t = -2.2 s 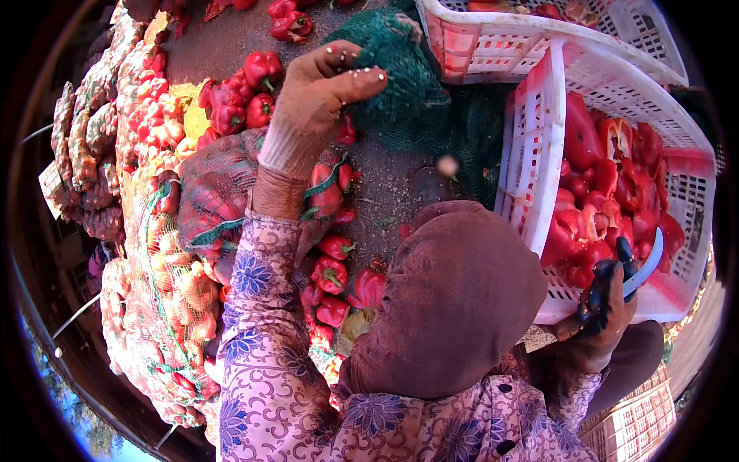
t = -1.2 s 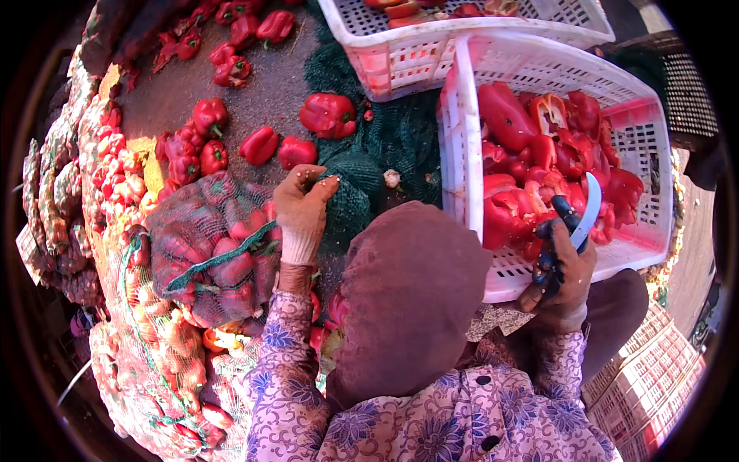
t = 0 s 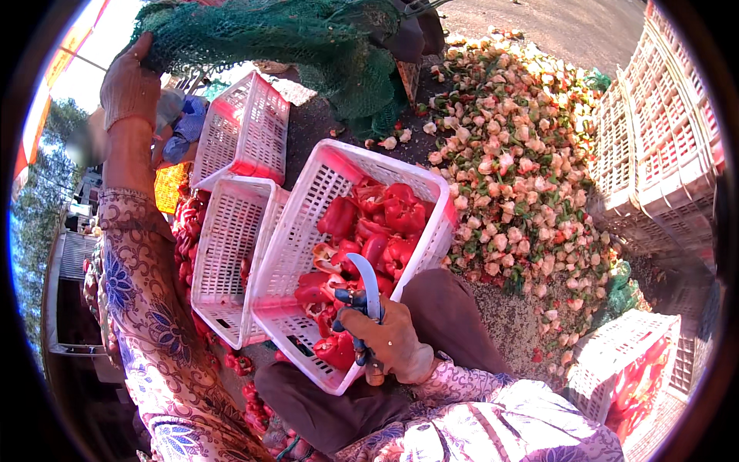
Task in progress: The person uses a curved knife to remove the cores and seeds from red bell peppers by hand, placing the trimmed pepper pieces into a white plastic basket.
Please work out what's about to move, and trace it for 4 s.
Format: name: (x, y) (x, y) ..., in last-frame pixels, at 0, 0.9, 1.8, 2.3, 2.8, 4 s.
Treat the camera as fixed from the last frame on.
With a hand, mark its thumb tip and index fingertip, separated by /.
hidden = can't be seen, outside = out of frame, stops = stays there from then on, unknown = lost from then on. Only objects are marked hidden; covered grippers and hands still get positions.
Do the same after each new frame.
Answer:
curved knife: (372, 298) (387, 283) (325, 351) (332, 339) (327, 341) (280, 317)
empty green mesh sack: (289, 40) (342, 93) stops
wide red bell pepper: (278, 365) (278, 365) (278, 365) (289, 359) (286, 379) (272, 350)
left hand: (145, 60)/(147, 36) (297, 89)/(302, 66) (251, 400)/(252, 399) (298, 360)/(287, 349) (296, 374)/(289, 371) (297, 337)/(294, 322)
right hand: (344, 312)/(345, 314) (362, 296)/(353, 293) (324, 368)/(322, 353) (328, 351)/(338, 341) (321, 353)/(329, 343) (278, 337)/(279, 325)

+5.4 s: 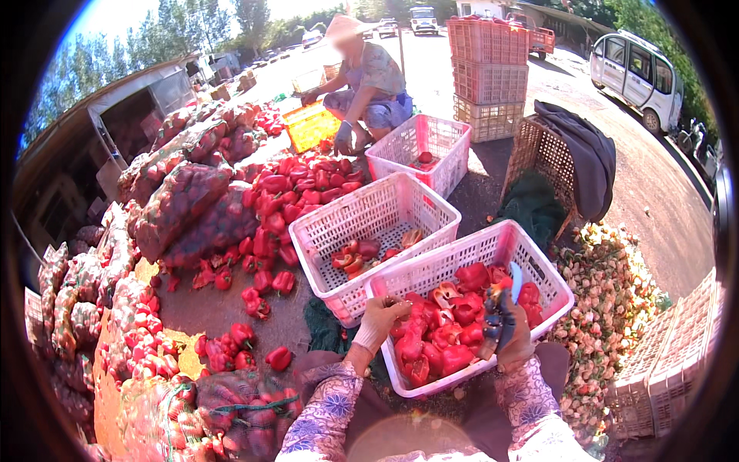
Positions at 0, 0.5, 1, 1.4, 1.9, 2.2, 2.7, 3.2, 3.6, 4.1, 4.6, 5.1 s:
curved knife: (514, 291) (499, 318) (444, 333) (441, 337) (441, 336) (438, 339) (429, 339) (419, 335) (422, 323) (431, 350) (455, 322) (453, 324)
oblong red bell pepper: (278, 358) (278, 358) (278, 358) (278, 358) (278, 358) (278, 358) (293, 357) (291, 329) (384, 315) (410, 315) (427, 320) (424, 332)
left hand: (409, 302)/(409, 305) (392, 300)/(392, 305) (370, 297)/(375, 302) (381, 299)/(382, 302) (322, 302)/(329, 305) (310, 365)/(306, 364) (293, 360)/(286, 355) (290, 329)/(296, 323) (389, 316)/(387, 302) (412, 310)/(409, 307) (424, 311)/(433, 317) (419, 321)/(429, 329)
right hand: (521, 293)/(502, 296) (490, 314)/(476, 313) (430, 332)/(424, 332) (427, 336)/(423, 337) (428, 336)/(424, 339) (425, 356)/(424, 341) (408, 377)/(435, 344) (409, 344)/(406, 349) (411, 339)/(417, 345) (427, 362)/(436, 369) (435, 329)/(436, 324) (436, 341)/(431, 328)

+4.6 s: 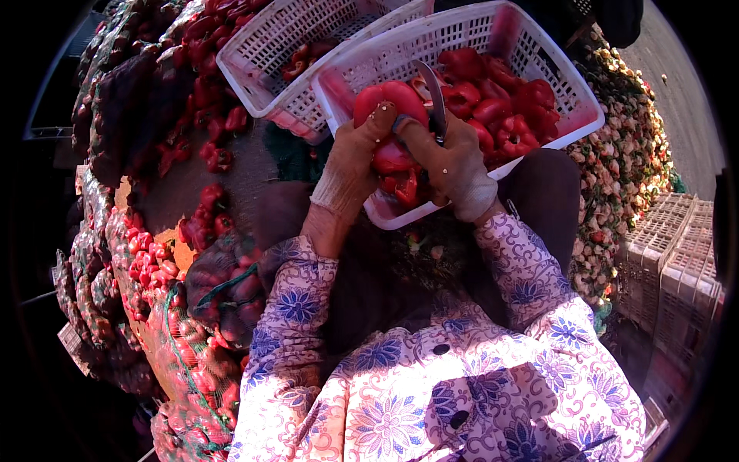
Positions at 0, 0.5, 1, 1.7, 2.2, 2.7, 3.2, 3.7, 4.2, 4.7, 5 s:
curved knife: (438, 115) (435, 120) (441, 124) (464, 144) (432, 114) (426, 134) (507, 130) (634, 186) (464, 131) (440, 136) (415, 133)
oblong red bell pepper: (389, 113) (391, 135) (393, 132) (413, 158) (382, 135) (399, 144) (409, 146) hidden hidden hidden hidden
left hand: (383, 100)/(403, 110) (381, 119)/(400, 129) (385, 119)/(404, 125) (384, 179)/(373, 165) (353, 99)/(386, 105) (394, 111)/(415, 114) (409, 109)/(419, 116) (353, 90)/(361, 92) (253, 241)/(252, 240) (299, 202)/(281, 208) (271, 203)/(266, 202)
right hand: (405, 127)/(408, 120) (412, 148)/(400, 127) (408, 156)/(403, 128) (456, 177)/(451, 153) (406, 132)/(416, 123) (398, 174)/(407, 159) (478, 152)/(466, 145) (625, 163)/(612, 142) (453, 150)/(438, 138) (429, 147)/(430, 149) (414, 172)/(401, 146)

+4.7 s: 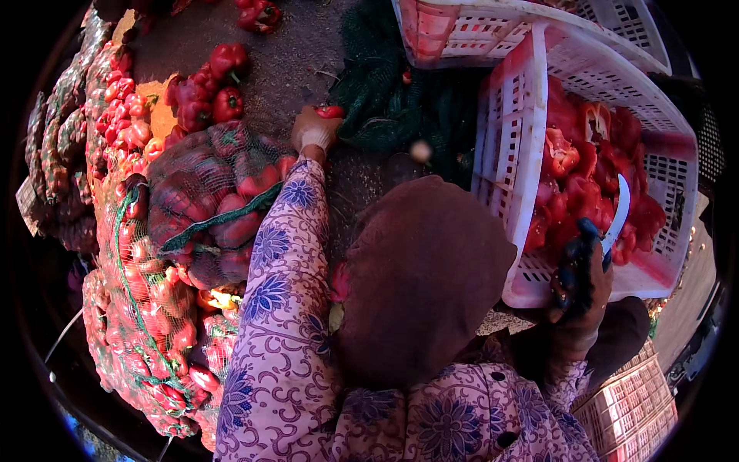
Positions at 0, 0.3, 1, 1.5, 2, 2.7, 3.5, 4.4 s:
curved knife: (610, 237) (609, 231) (638, 302) (659, 286) (672, 274) (661, 280) (668, 272) (655, 238)
small red bell pepper: (328, 114) (311, 127) (631, 250) (655, 237) (645, 238) (634, 237) (646, 232) (617, 191)
left hand: (343, 121)/(313, 114) (320, 123)/(308, 111) (622, 309)/(670, 210) (636, 281)/(680, 219) (627, 302)/(653, 199) (633, 271)/(624, 209) (654, 241)/(649, 209) (633, 174)/(635, 175)
right hand: (598, 242)/(583, 223) (575, 265)/(585, 225) (609, 333)/(622, 321) (645, 245)/(616, 229) (642, 294)/(658, 244) (622, 302)/(636, 264) (633, 287)/(644, 250) (614, 251)/(659, 225)

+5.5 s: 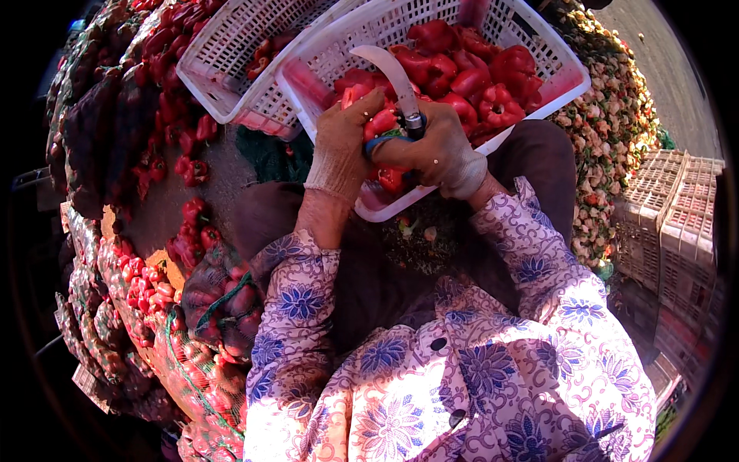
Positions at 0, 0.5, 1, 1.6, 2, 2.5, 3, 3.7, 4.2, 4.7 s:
curved knife: (408, 106) (581, 130) (411, 144) (439, 143) (440, 142) (399, 143) (323, 87) (355, 144) (377, 132) (410, 133)
small red bell pepper: (379, 121) (404, 96) hidden hidden hidden hidden hidden hidden hidden hidden
large red bell pepper with green stem: (196, 211) (196, 211) (196, 211) (196, 211) (207, 203) (220, 193) (280, 132) (308, 137) (328, 152) (359, 176)
left hand: (387, 127)/(380, 95) (425, 100)/(403, 90) (150, 245)/(154, 242) (186, 217)/(185, 222) (204, 197)/(199, 206) (215, 196)/(216, 186) (251, 164)/(258, 93) (332, 151)/(277, 128) (308, 153)/(318, 122) (339, 182)/(358, 154)
right hand: (377, 152)/(381, 138) (569, 113)/(573, 95) (383, 165)/(385, 166) (427, 180)/(429, 163) (430, 207)/(432, 164) (386, 176)/(396, 159) (287, 133)/(293, 125) (351, 166)/(369, 170) (359, 165)/(366, 142) (397, 201)/(379, 175)

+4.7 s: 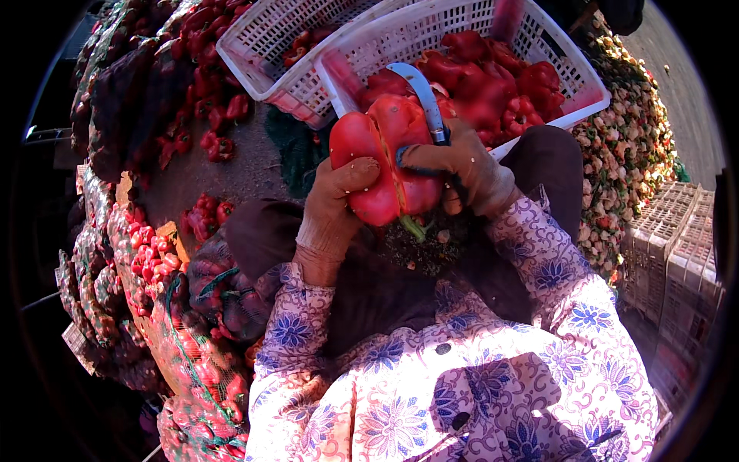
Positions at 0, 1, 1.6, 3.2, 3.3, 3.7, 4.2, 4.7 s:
curved knife: (436, 125) (452, 141) (486, 185) (431, 208) (429, 208) (412, 196) (422, 191) (412, 206)
large red bell pepper with green stem: (385, 159) (385, 160) (407, 187) (353, 206) (353, 207) (357, 227) (348, 213) (340, 221)
left hand: (367, 159)/(386, 138) (360, 183)/(371, 150) (401, 223)/(364, 181) (335, 232)/(321, 208) (335, 230)/(321, 205) (375, 262)/(344, 218) (337, 248)/(311, 212) (330, 247)/(306, 211)
right hand: (418, 188)/(403, 160) (413, 181)/(412, 133) (438, 223)/(449, 166) (408, 242)/(404, 214) (408, 243)/(403, 214) (391, 217)/(383, 208) (393, 234)/(383, 221) (383, 239)/(371, 231)

